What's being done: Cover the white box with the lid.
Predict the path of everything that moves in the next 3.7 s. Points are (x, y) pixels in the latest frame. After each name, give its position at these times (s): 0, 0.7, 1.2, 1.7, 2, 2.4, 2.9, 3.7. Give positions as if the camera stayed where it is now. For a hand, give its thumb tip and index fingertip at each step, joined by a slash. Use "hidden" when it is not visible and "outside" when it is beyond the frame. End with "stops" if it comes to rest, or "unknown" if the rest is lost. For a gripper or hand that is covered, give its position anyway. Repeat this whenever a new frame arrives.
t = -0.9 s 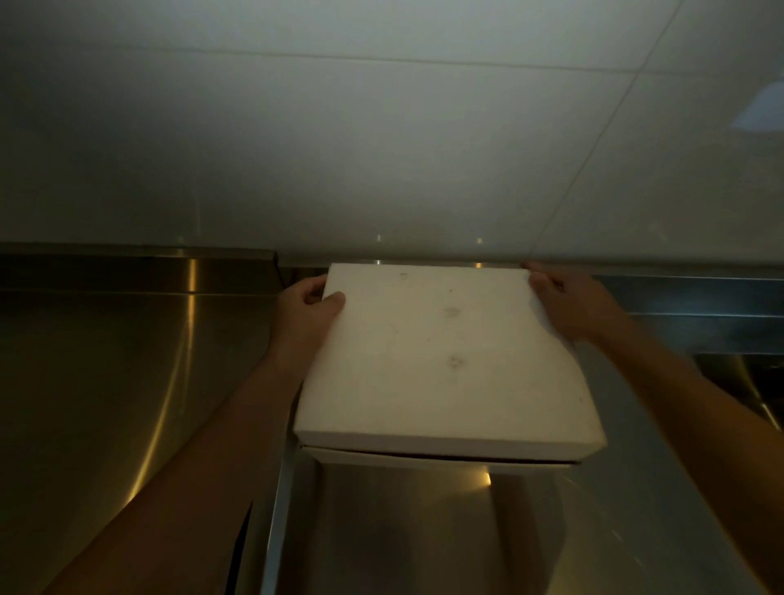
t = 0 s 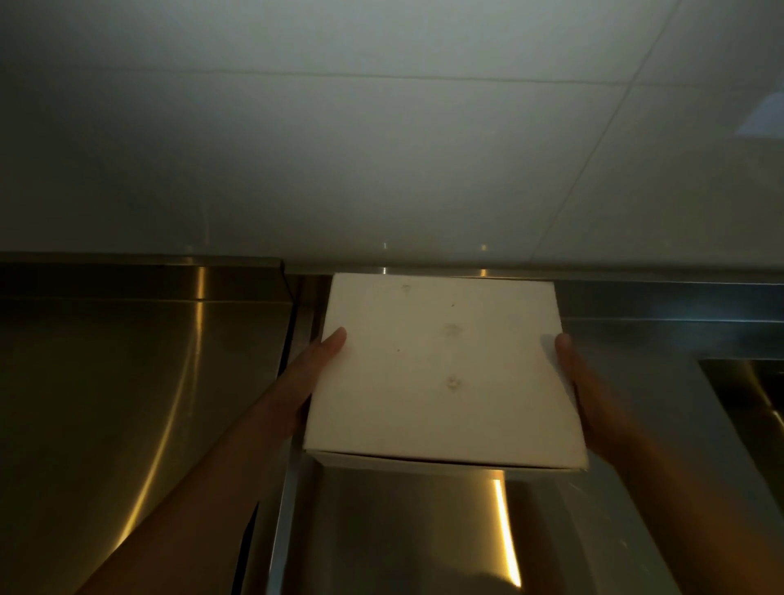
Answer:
white box lid: (446, 366) (408, 440) (72, 574) outside outside outside outside outside
white box: (446, 467) (401, 564) outside outside outside outside outside outside
left hand: (347, 335)/(358, 341) (281, 409)/(305, 403) outside/(2, 494) outside outside outside outside outside
right hand: (560, 341)/(521, 350) (525, 425)/(500, 421) (186, 593)/(230, 540) outside outside outside outside outside

